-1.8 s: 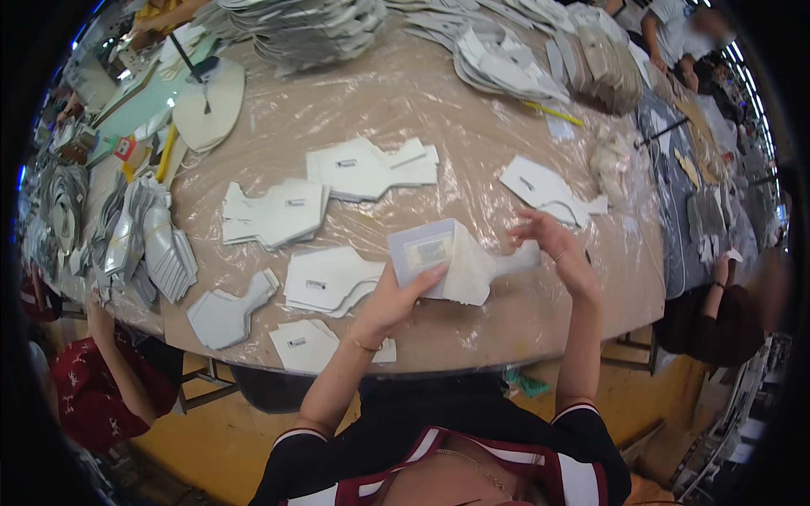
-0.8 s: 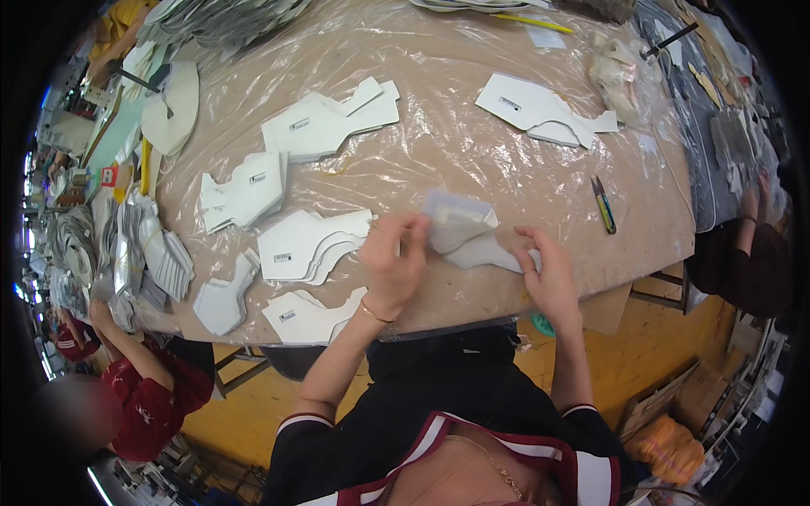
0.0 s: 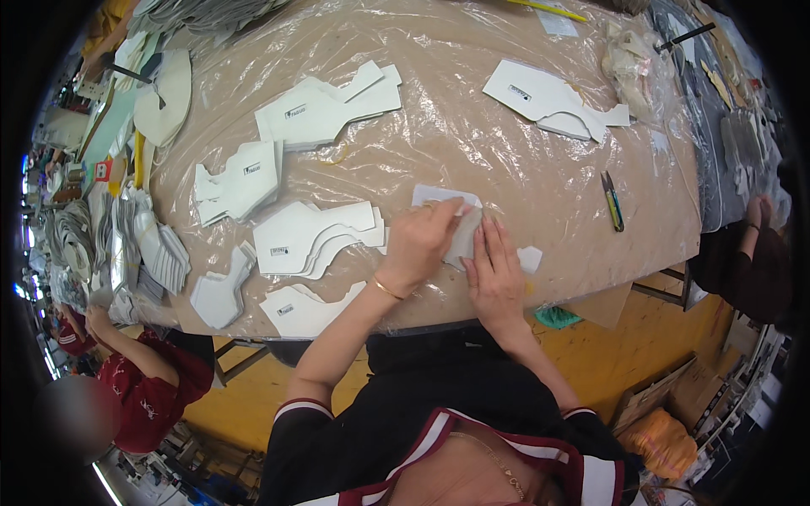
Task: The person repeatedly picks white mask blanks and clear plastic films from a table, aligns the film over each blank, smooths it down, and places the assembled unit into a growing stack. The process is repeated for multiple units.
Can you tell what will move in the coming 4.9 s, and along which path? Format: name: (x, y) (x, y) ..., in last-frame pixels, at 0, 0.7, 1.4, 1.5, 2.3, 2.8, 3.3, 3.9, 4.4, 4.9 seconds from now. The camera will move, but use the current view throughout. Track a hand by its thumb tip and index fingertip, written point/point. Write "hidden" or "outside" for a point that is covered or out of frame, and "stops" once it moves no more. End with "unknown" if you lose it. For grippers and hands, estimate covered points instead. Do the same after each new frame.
white cut piece with logo and translucent backing: (463, 230) (446, 229) (442, 225) (440, 223) (457, 221) (429, 219) (471, 236) (364, 276) (306, 252) (300, 236)
left hand: (458, 217)/(459, 204) (437, 198)/(422, 206) (422, 194)/(404, 192) (413, 192)/(393, 177) (476, 243)/(440, 184) (430, 243)/(398, 200) (435, 288)/(425, 252) (310, 270)/(346, 247) (284, 277)/(267, 266) (358, 255)/(349, 238)
right hand: (467, 258)/(478, 229) (437, 250)/(466, 201) (434, 252)/(464, 203) (435, 252)/(464, 202) (454, 237)/(468, 192) (430, 243)/(436, 192) (454, 220)/(471, 172) (391, 269)/(390, 230) (321, 230)/(321, 204) (529, 115)/(542, 94)

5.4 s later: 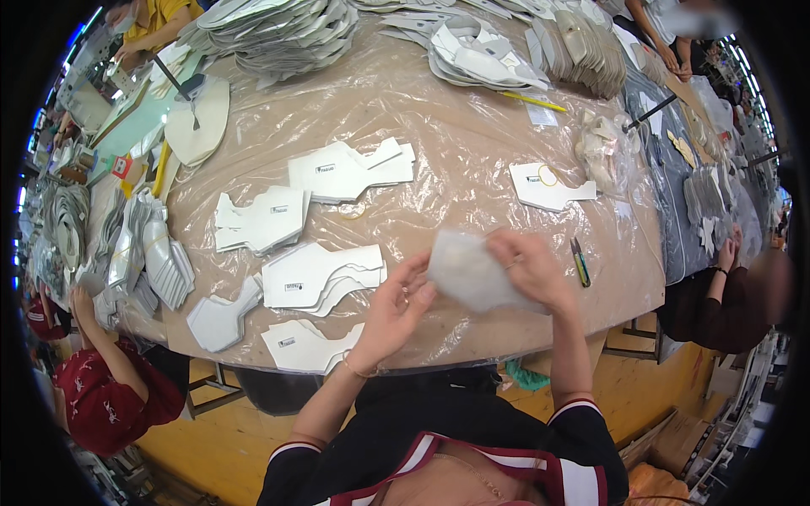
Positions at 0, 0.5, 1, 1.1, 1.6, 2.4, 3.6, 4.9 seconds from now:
white cut piece with logo and translucent backing: (476, 271) (439, 298) (435, 296) (435, 296) (436, 277) (436, 279) (491, 276) (444, 255)
white cut piece with logo: (485, 58) (479, 61) (513, 80) (495, 142) (479, 178) stops
left hand: (430, 285)/(430, 259) (407, 293)/(415, 283) (403, 298)/(408, 282) (402, 299)/(407, 282) (406, 309)/(422, 310) (409, 269)/(409, 246) (454, 288)/(450, 270) (449, 300)/(454, 280)
right hand: (493, 243)/(490, 237) (511, 80)/(514, 59) (549, 102)/(546, 94) (541, 143)/(541, 134) (481, 306)/(484, 272) (462, 292)/(462, 276) (504, 302)/(509, 287) (463, 294)/(461, 273)

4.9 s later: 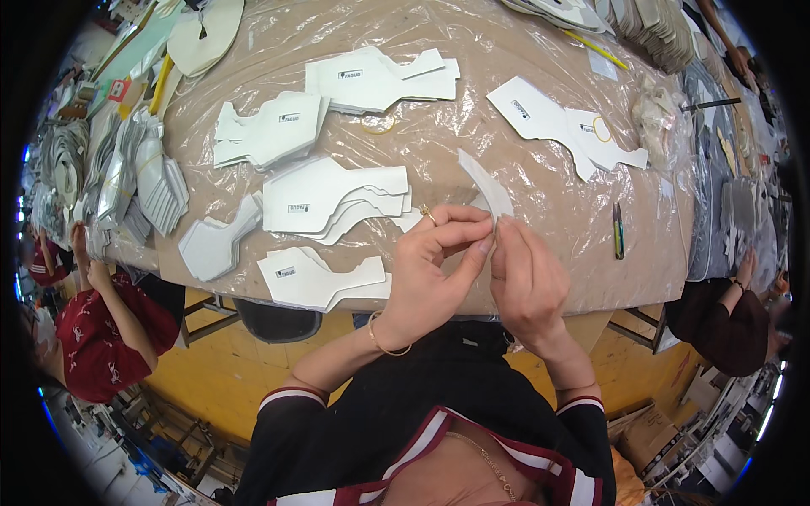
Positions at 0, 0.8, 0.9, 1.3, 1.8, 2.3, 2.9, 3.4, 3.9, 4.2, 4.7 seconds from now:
white cut piece with logo and translucent backing: (491, 192) (493, 187) (494, 188) (491, 179) (494, 178) (529, 178) (485, 207) (490, 222) (483, 225) (485, 220) (494, 217)
left hand: (485, 246)/(495, 223) (476, 228)/(479, 214) (480, 228)/(484, 215) (477, 217)/(481, 204) (485, 212)/(488, 202) (481, 225)/(489, 211) (461, 229)/(470, 225) (459, 232)/(468, 233) (465, 236)/(462, 230) (451, 214)/(454, 219) (457, 221)/(460, 222)
right hand: (502, 242)/(506, 217) (505, 245)/(499, 216) (506, 244)/(503, 214) (497, 220)/(501, 197) (498, 217)/(503, 197) (534, 213)/(546, 191) (478, 224)/(479, 223) (547, 192)/(538, 196) (499, 204)/(507, 208) (517, 185)/(524, 189) (543, 191)/(555, 189)

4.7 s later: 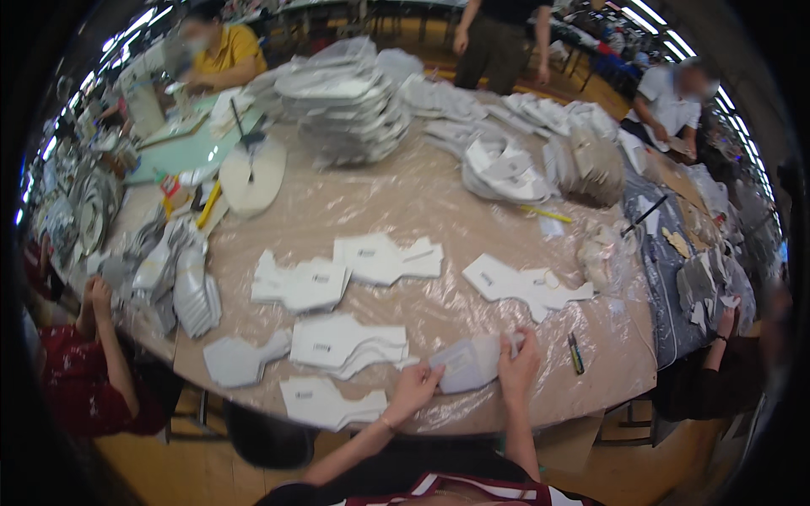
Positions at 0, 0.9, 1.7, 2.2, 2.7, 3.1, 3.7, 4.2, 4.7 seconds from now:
white cut piece with logo and translucent backing: (471, 362) (477, 364) (459, 361) (481, 369) (462, 366) (456, 369) (464, 367) (464, 359) (458, 360)
left hand: (441, 367)/(444, 369) (451, 382)/(454, 378) (427, 360)/(437, 363) (461, 380)/(465, 376) (434, 358)/(437, 359) (440, 365)/(436, 375) (439, 364)/(440, 360) (438, 366)/(445, 353) (476, 410)/(486, 390)
right hand: (508, 336)/(518, 333) (460, 386)/(463, 385) (506, 382)/(495, 387) (472, 382)/(473, 384) (608, 412)/(600, 423) (569, 440)/(571, 455) (510, 349)/(518, 340) (494, 372)/(503, 353) (513, 363)/(486, 362)

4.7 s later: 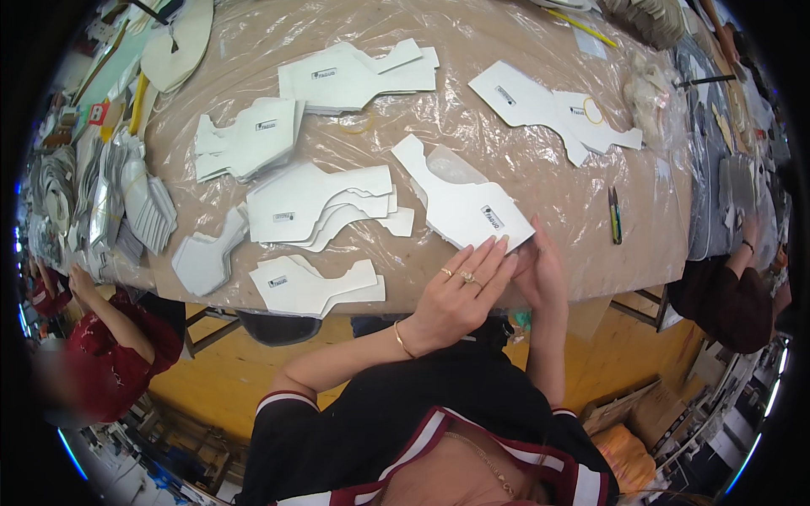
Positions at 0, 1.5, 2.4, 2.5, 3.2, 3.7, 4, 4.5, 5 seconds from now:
white cut piece with logo and translucent backing: (468, 210) (488, 218) (483, 224) (483, 224) (472, 211) (476, 209) (472, 210) (480, 212) (480, 207)
left hand: (492, 284)/(506, 259) (495, 263)/(511, 246) (507, 272)/(520, 250) (509, 272)/(520, 249) (486, 249)/(490, 242) (491, 244)/(495, 238) (495, 247)/(501, 240) (493, 240)/(497, 237) (500, 252)/(499, 240)
right hand: (541, 218)/(505, 211) (554, 224)/(533, 213) (546, 247)/(530, 235) (544, 248)/(529, 235) (499, 258)/(505, 239) (522, 239)/(521, 228) (510, 256)/(511, 238) (523, 235)/(527, 225) (527, 220)/(521, 219)

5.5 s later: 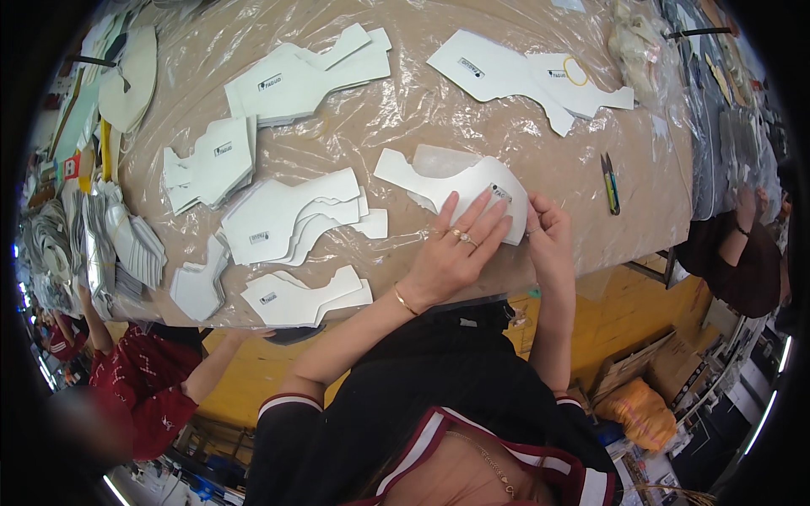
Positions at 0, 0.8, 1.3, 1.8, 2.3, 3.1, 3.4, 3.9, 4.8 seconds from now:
left hand: (484, 243)/(503, 216) (470, 227)/(485, 206) (483, 247)/(500, 220) (482, 251)/(501, 225) (484, 251)/(498, 226) (487, 245)/(499, 227) (485, 245)/(498, 226) (480, 246)/(496, 225) (480, 259)/(476, 213)
right hand: (521, 200)/(508, 193) (511, 202)/(500, 203) (522, 220)/(525, 197) (524, 225)/(527, 203) (530, 228)/(529, 208) (497, 195)/(523, 165) (504, 199)/(525, 164) (518, 200)/(531, 186) (518, 229)/(531, 194)

